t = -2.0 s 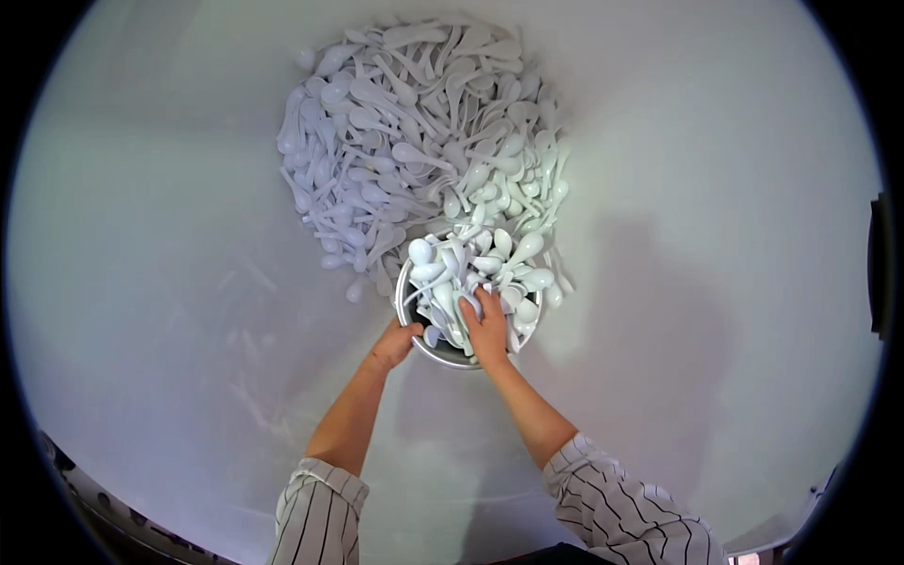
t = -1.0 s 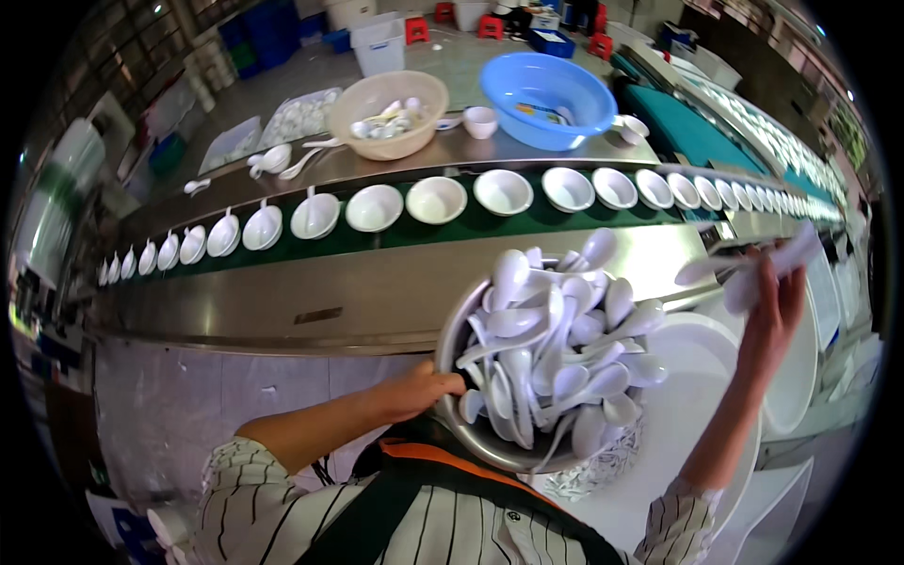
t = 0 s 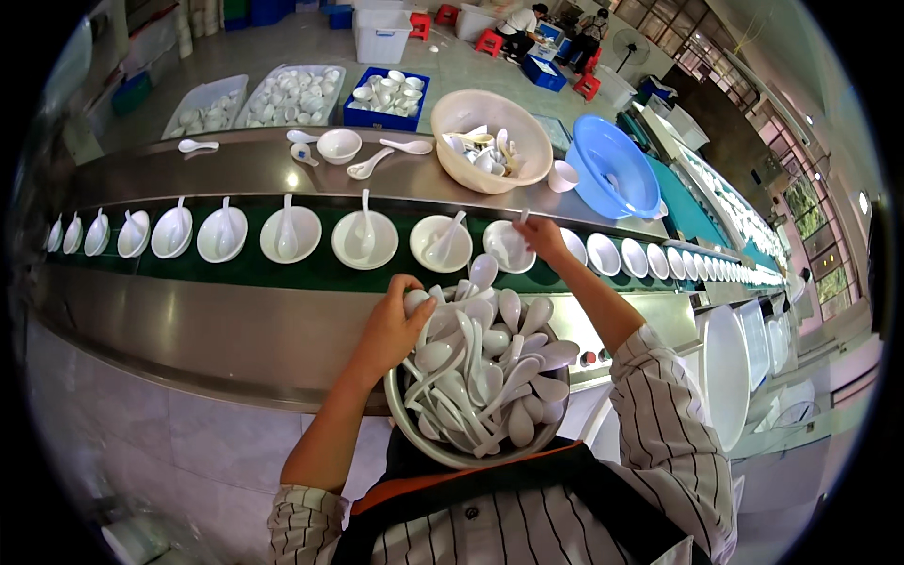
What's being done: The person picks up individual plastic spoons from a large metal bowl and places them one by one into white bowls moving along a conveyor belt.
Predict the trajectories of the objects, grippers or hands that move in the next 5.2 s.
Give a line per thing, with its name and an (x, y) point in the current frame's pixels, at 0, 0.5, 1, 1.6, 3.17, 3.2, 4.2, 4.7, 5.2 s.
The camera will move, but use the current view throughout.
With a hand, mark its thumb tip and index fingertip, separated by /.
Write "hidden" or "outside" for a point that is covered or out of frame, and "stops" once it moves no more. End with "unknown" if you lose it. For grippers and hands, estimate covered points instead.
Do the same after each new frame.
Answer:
handful of white spoons: (520, 233) (578, 205) (591, 237) (561, 245) hidden hidden hidden hidden hidden
white plastic spoon: (415, 304) (484, 310) (492, 234) (457, 234) hidden hidden hidden hidden hidden
white plastic spoon: hidden hidden hidden hidden hidden hidden (589, 234) (634, 247) (634, 247)
white plastic spoon: hidden hidden hidden hidden hidden hidden (512, 300) (545, 302) (536, 234)
white plastic spoon: hidden hidden hidden hidden hidden hidden hidden (597, 327) (570, 236)
left hand: (435, 302)/(423, 293) (478, 284)/(470, 287) (487, 242)/(486, 222) (497, 300)/(490, 289) (514, 313)/(515, 303) (516, 314)/(518, 303) (517, 298)/(510, 281) (541, 295)/(537, 287) (536, 211)/(533, 207)
right hand: (519, 220)/(520, 225) (609, 201)/(598, 202) (600, 236)/(596, 234) (570, 242)/(565, 238) (582, 244)/(582, 233) (582, 233)/(584, 223) (567, 242)/(562, 233) (594, 328)/(587, 313) (583, 248)/(576, 245)

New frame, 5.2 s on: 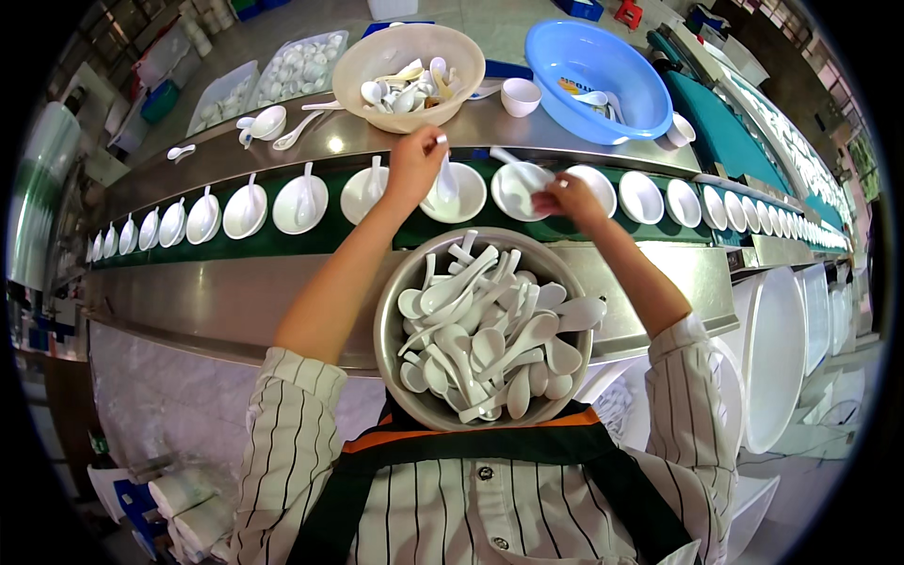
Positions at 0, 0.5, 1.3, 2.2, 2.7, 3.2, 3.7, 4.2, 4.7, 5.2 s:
white plastic spoon: (445, 175) (401, 187) (401, 187) hidden hidden hidden hidden hidden hidden hidden
white plastic spoon: (520, 169) (470, 180) (470, 180) (470, 180) hidden hidden hidden hidden hidden hidden
white plastic spoon: hidden (526, 297) (552, 250) hidden hidden hidden hidden hidden hidden hidden
few white spoons: hidden (485, 275) (481, 248) (502, 182) hidden hidden hidden hidden hidden hidden
white plastic spoon: hidden hidden hidden (575, 157) (605, 183) (614, 166) hidden hidden hidden hidden
white plastic spoon: hidden hidden hidden hidden hidden hidden (645, 278) (600, 155) (550, 186) (550, 186)
white plastic spoon: hidden hidden hidden hidden hidden hidden hidden hidden (586, 280) (556, 175)
left hand: (445, 145)/(443, 142) (473, 302)/(463, 280) (497, 261)/(495, 270) (521, 134)/(520, 162) (462, 252)/(460, 230) (522, 265)/(532, 240) outside outside outside (570, 321)/(574, 303)
right hand: (546, 183)/(543, 181) (539, 306)/(535, 295) (564, 238)/(555, 226) (568, 164)/(575, 159) (594, 192)/(601, 168) (618, 178)/(624, 170) (633, 290)/(624, 258) (609, 186)/(600, 174) (610, 307)/(599, 293) (577, 193)/(575, 178)

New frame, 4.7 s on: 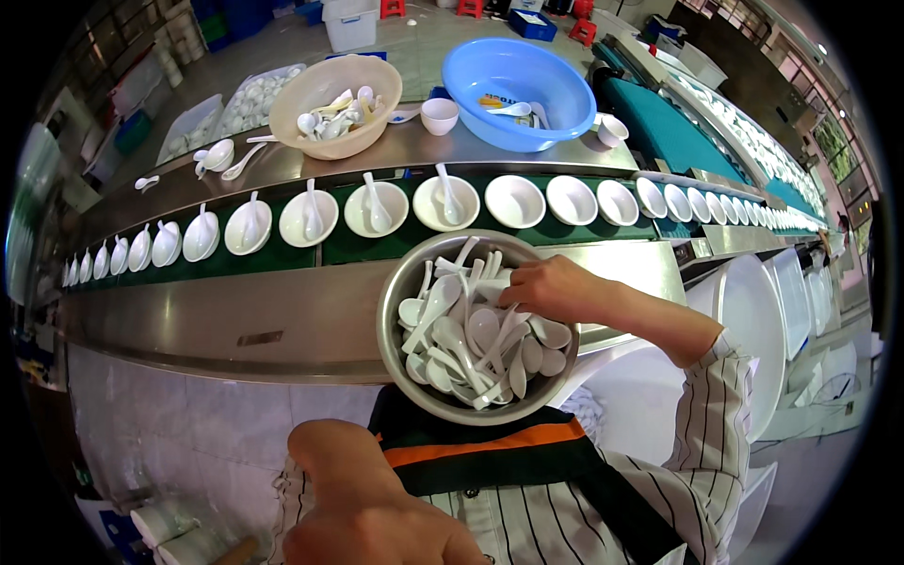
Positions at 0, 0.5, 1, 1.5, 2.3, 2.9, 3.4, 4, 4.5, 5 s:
white plastic spoon: (494, 287) (470, 186) hidden hidden hidden hidden hidden hidden hidden hidden
white plastic spoon: hidden hidden (564, 191) (516, 194) hidden hidden hidden hidden hidden hidden
white plastic spoon: hidden (485, 290) (479, 248) (456, 185) hidden hidden hidden hidden hidden hidden
white plastic spoon: hidden hidden (544, 291) (556, 288) (505, 192) (508, 190) hidden hidden hidden hidden
white plastic spoon: hidden hidden hidden hidden hidden (517, 278) (523, 191) hidden hidden hidden
white plastic spoon: hidden hidden hidden hidden hidden (493, 276) (506, 221) hidden hidden hidden
white plastic spoon: hidden hidden hidden hidden hidden hidden hidden (475, 274) (477, 236) (494, 173)
white plastic spoon: hidden hidden hidden hidden hidden hidden hidden hidden (537, 252) (510, 199)
left hand: outside (484, 332)/(488, 312) (461, 227)/(464, 222) (474, 223)/(457, 226) (497, 177)/(482, 164) (493, 295)/(485, 284) (507, 201)/(504, 202) (469, 284)/(457, 274) (475, 221)/(469, 222) (500, 158)/(492, 165)
right hand: (526, 314)/(511, 300) (492, 202)/(492, 188) (579, 207)/(574, 181) (580, 308)/(571, 286) (496, 212)/(495, 202) (541, 289)/(533, 277) (523, 171)/(523, 166) (525, 193)/(533, 175) (557, 227)/(552, 223) (506, 197)/(497, 189)

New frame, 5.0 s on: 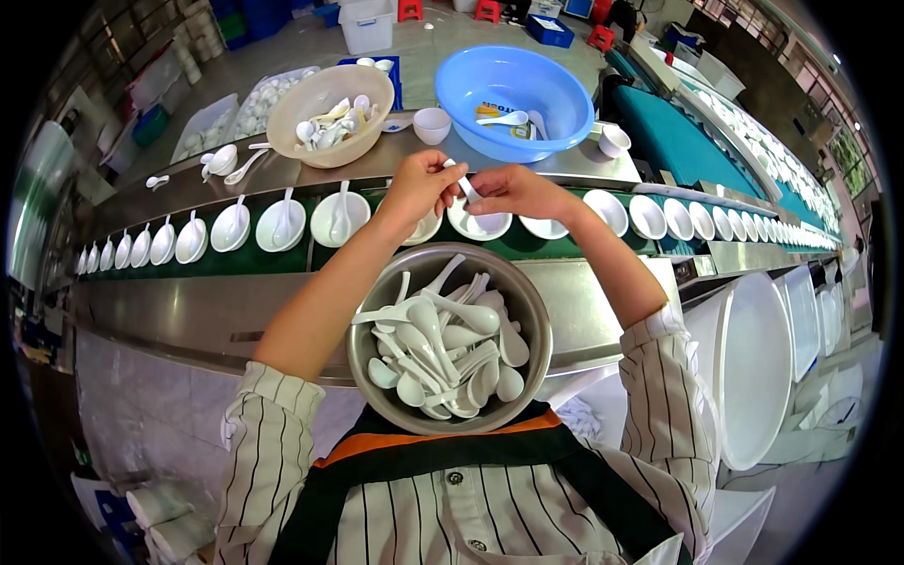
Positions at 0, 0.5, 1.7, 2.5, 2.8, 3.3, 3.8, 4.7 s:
white plastic spoon: (483, 215) (435, 211) hidden hidden hidden hidden hidden hidden
white plastic spoon: hidden hidden (532, 201) (447, 204) (476, 130) (535, 135) stops
few white spoons: hidden hidden hidden (483, 298) (451, 229) (385, 189) (429, 177) hidden
white plastic spoon: hidden hidden hidden hidden hidden hidden (465, 285) (496, 218)
left hand: (466, 166)/(459, 175) (422, 340)/(438, 331) (473, 261)/(460, 246) (480, 304)/(484, 298) (452, 208)/(447, 220) (384, 166)/(375, 176) (437, 150)/(429, 173) (442, 344)/(450, 333)
right hand: (476, 212)/(468, 202) (483, 234)/(487, 220) (526, 179)/(530, 191) (448, 208)/(455, 205) (483, 132)/(476, 135) (482, 184)/(484, 185) (462, 295)/(457, 284) (508, 225)/(518, 215)

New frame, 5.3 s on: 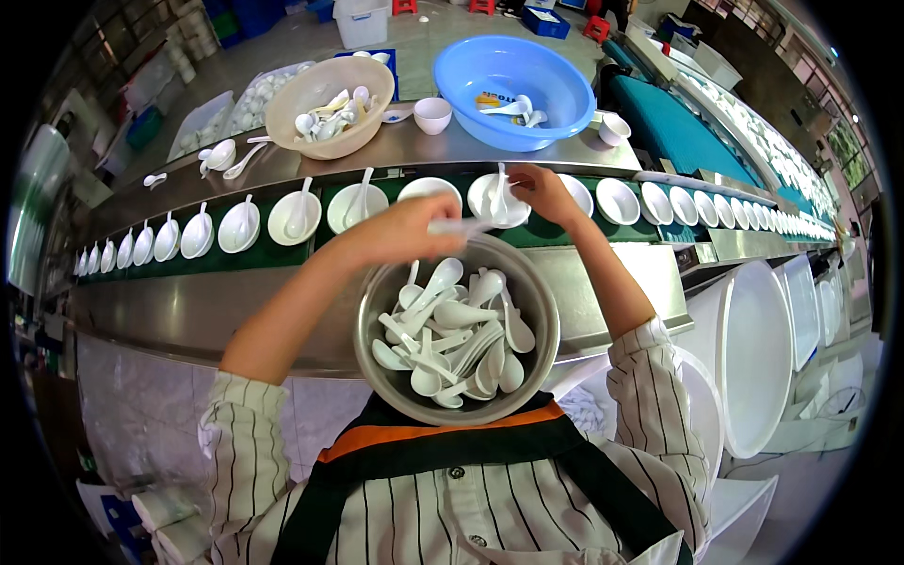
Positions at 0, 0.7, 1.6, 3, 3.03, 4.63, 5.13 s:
white plastic spoon: (435, 214) (351, 222) (351, 222) hidden hidden hidden hidden
white plastic spoon: hidden (469, 325) (377, 179) hidden hidden hidden hidden
pair of white spoons: hidden hidden hidden hidden hidden (413, 180) (435, 171)
white plastic spoon: hidden hidden hidden hidden hidden (499, 193) (512, 180)
left hand: (461, 248)/(451, 233) (453, 341)/(454, 329) (382, 168)/(379, 174) (414, 258)/(410, 248) (422, 274)/(420, 262) (421, 177)/(417, 179) (439, 159)/(439, 168)
right hand: (517, 193)/(508, 172) (487, 229)/(472, 204) (442, 181)/(436, 168) (469, 152)/(472, 145) (463, 160)/(465, 153) (523, 211)/(518, 196) (507, 178)/(504, 169)

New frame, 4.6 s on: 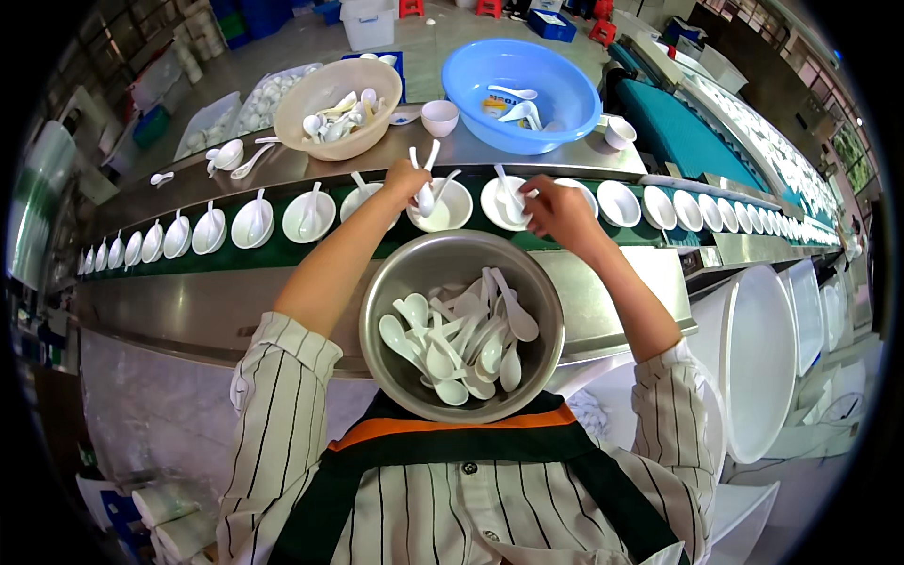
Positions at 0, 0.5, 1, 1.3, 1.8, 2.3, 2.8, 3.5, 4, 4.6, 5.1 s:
pair of white spoons: (424, 181) (446, 173) (492, 164) (504, 177) hidden hidden hidden hidden hidden hidden hidden
white plastic spoon: hidden hidden hidden hidden hidden (468, 303) (489, 193) (277, 213) stops
white plastic spoon: hidden hidden hidden hidden hidden (486, 372) (485, 282) hidden hidden hidden hidden
handful of white spoons: hidden hidden hidden hidden hidden hidden hidden hidden (488, 324) (532, 192) (542, 146)
white plastic spoon: hidden hidden hidden hidden hidden hidden hidden hidden (459, 294) (442, 230) (441, 187)
left hand: (432, 178)/(428, 180) (450, 161)/(450, 170) (497, 163)/(498, 172) (508, 179)/(511, 185) (462, 317)/(490, 309) (475, 372)/(475, 362) (480, 274)/(481, 266) (444, 328)/(465, 316) (437, 308)/(455, 294) (453, 246)/(450, 247) (434, 197)/(442, 197)
right hand: (531, 212)/(527, 198) (516, 180)/(513, 171) (509, 193)/(514, 174) (523, 167)/(520, 172) (531, 187)/(533, 174) (490, 308)/(476, 292) (504, 202)/(507, 196) (543, 170)/(547, 174) (482, 311)/(457, 261) (521, 172)/(507, 174) (533, 142)/(535, 142)

